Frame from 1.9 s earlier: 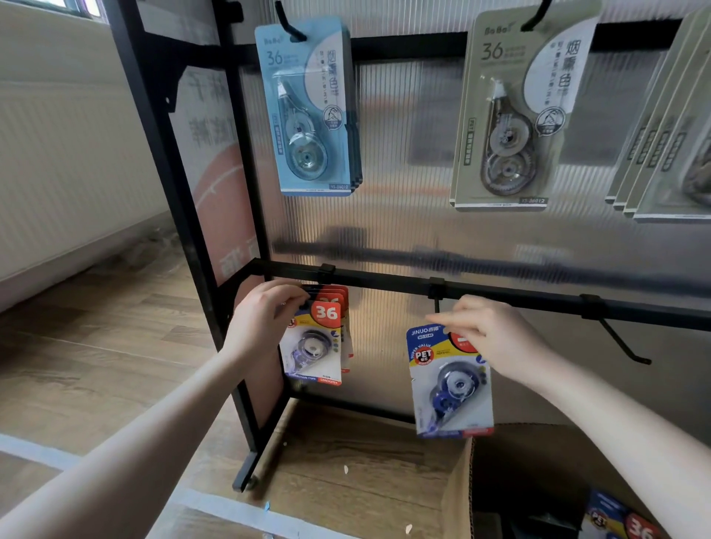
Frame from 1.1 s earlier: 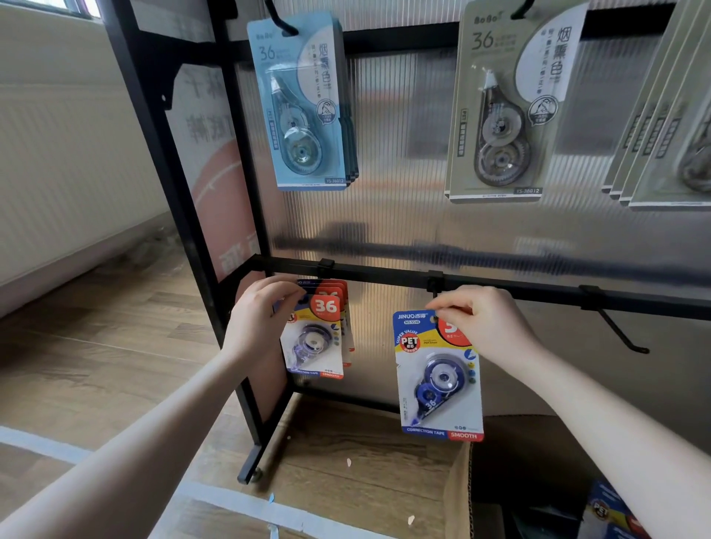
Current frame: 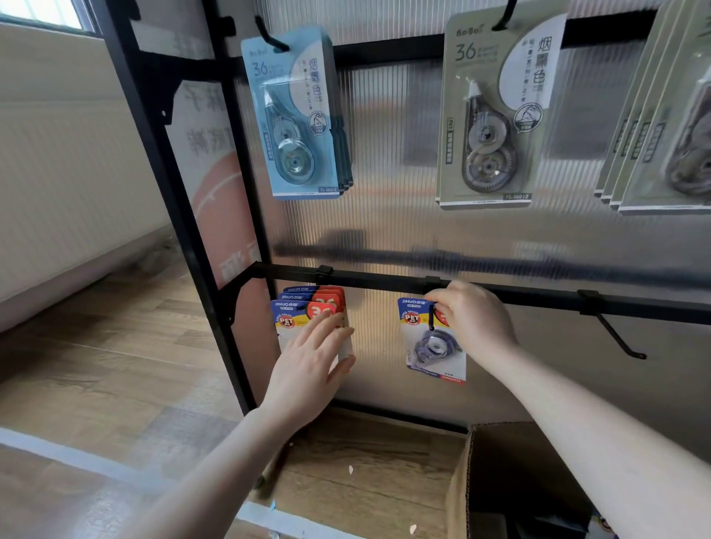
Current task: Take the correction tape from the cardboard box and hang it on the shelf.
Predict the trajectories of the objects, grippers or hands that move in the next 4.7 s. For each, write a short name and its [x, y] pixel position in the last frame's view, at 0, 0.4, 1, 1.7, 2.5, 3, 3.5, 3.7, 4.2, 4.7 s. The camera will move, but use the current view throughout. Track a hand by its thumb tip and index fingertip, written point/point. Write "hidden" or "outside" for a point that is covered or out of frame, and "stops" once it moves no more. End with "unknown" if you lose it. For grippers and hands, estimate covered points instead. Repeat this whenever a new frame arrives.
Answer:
blue-red correction tape pack: hidden hidden outside outside outside outside outside outside outside [570, 469]
purple correction tape pack: hidden hidden outside outside outside outside outside outside outside [644, 492]
left hand: [352, 356]/[348, 335] [392, 401]/[379, 379] outside/[560, 483] outside outside outside outside outside [556, 492]/[551, 485] [499, 377]/[496, 368]
right hand: [428, 302]/[426, 289] [461, 330]/[458, 302] outside/[668, 522] outside outside outside outside outside [686, 517]/[702, 537] [640, 435]/[658, 464]

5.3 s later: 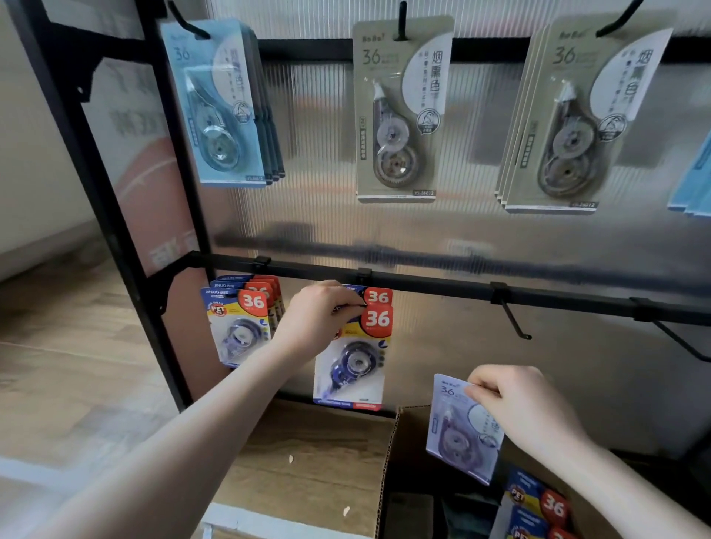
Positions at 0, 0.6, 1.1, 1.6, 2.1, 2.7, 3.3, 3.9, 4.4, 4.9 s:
blue-red correction tape pack: [353, 359] [356, 335] [369, 302] hidden hidden hidden hidden hidden hidden hidden
purple correction tape pack: [464, 429] [469, 426] [561, 285] outside outside hidden hidden hidden outside outside
left hand: [358, 303]/[362, 298] [351, 308]/[359, 300] [383, 231]/[376, 225] outside unknown
right hand: [465, 380]/[474, 400] [468, 377]/[478, 395] [580, 179]/[579, 212] unknown

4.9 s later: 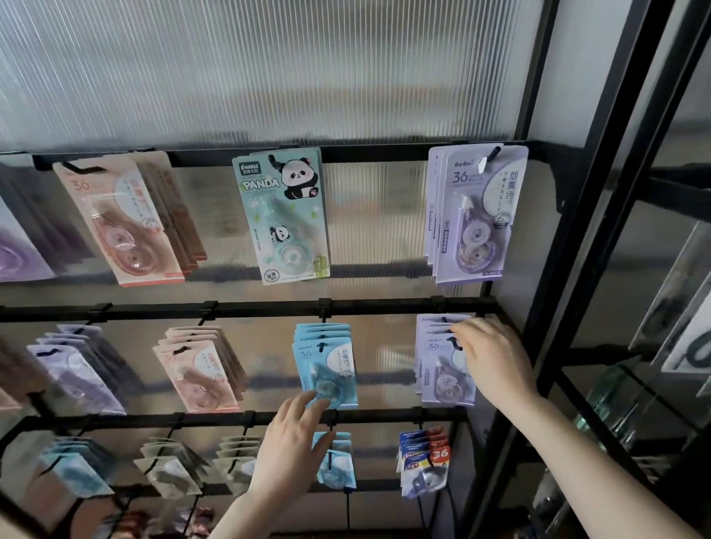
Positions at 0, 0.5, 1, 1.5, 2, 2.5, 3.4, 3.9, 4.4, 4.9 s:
left hand: [330, 452]/[328, 409] [266, 467]/[258, 426] [115, 512]/[126, 472] outside outside outside outside outside outside outside
right hand: [470, 349]/[456, 333] [381, 406]/[379, 390] [243, 497]/[246, 473] outside outside outside outside outside outside outside

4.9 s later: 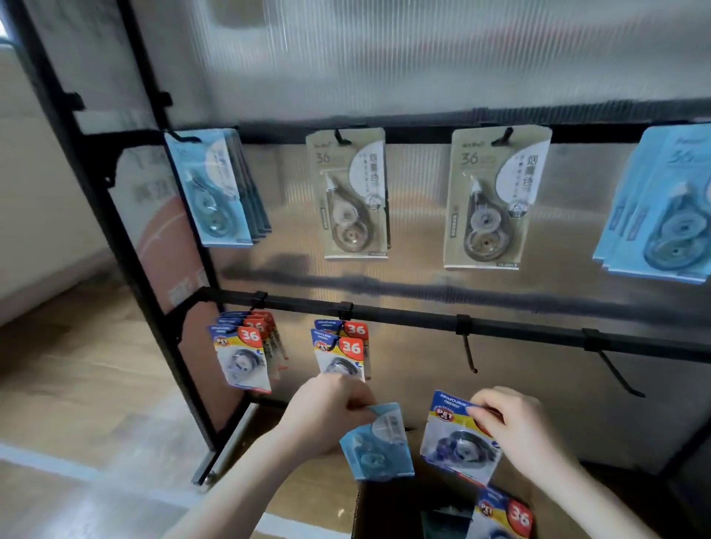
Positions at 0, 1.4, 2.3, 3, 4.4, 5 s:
light blue correction tape pack: [378, 445] [276, 409] [534, 262] outside outside outside
blue-red correction tape pack: [462, 439] [334, 370] [334, 360] stops
left hand: [378, 405]/[379, 399] [281, 368]/[286, 365] [534, 206]/[503, 242] outside outside/[696, 126] [465, 388]/[439, 382]
right hand: [465, 409]/[466, 416] [330, 338]/[327, 327] [610, 329]/[603, 295] outside outside outside/[680, 427]

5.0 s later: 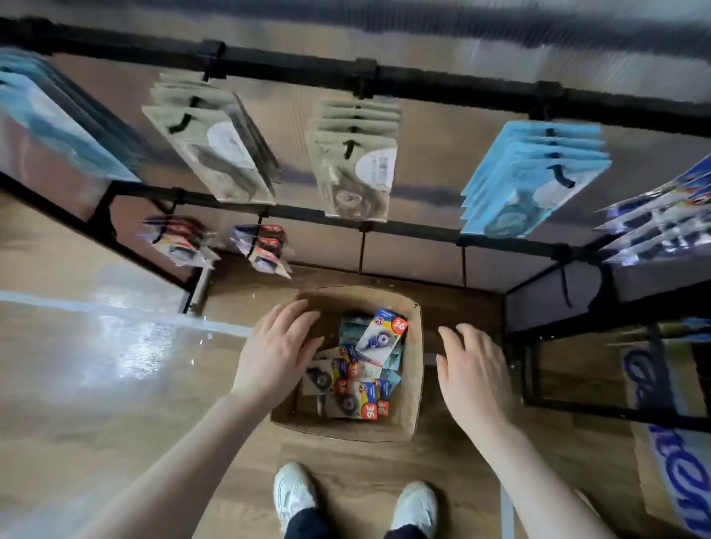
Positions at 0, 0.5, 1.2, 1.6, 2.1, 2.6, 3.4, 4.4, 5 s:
blue-red correction tape pack: [324, 378] [324, 378] [332, 382] [329, 389] [334, 371] [329, 350] [281, 301] [261, 272] [264, 265]
blue-red correction tape pack: [381, 337] [381, 337] [378, 340] [377, 344] [381, 340] [378, 327] [348, 297] [360, 296] [358, 295]
left hand: [318, 335]/[312, 318] [326, 354]/[322, 328] [340, 367]/[349, 352] [340, 379]/[342, 372] [337, 349]/[343, 336] [328, 331]/[334, 325] [269, 280]/[269, 281] [241, 250]/[246, 244] [245, 243]/[250, 236]
right hand: [446, 372]/[448, 341] [384, 355]/[388, 336] [382, 331]/[394, 310] [387, 333]/[391, 324] [386, 328]/[389, 329] [380, 313]/[384, 317] [355, 281]/[357, 282] [365, 282]/[364, 275] [359, 283]/[365, 273]

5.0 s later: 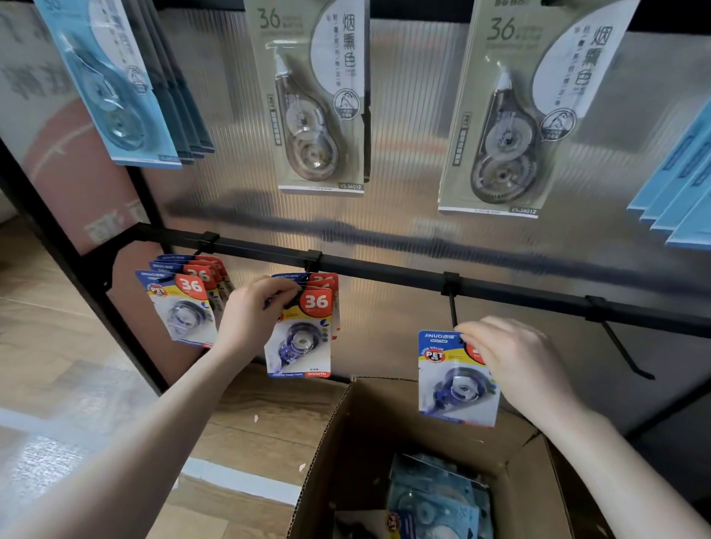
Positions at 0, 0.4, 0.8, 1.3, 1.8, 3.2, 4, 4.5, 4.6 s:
blue-red correction tape pack: [458, 378] [441, 330] [446, 328] [447, 335] stops
blue-red correction tape pack: [374, 526] [374, 526] [374, 526] [374, 526] [374, 526] outside [368, 536] [391, 497] [393, 487]
left hand: [286, 290]/[295, 282] [286, 293]/[292, 284] [289, 289]/[292, 282] [308, 345]/[299, 312] [372, 430]/[360, 391] [392, 538]/[404, 521] [383, 503]/[379, 493] [386, 466]/[381, 462] [391, 454]/[387, 449]
right hand: [457, 357]/[466, 341] [458, 327]/[456, 310] [461, 305]/[463, 298] [479, 358]/[493, 324] [474, 447]/[483, 409] outside outside outside [474, 535]/outside

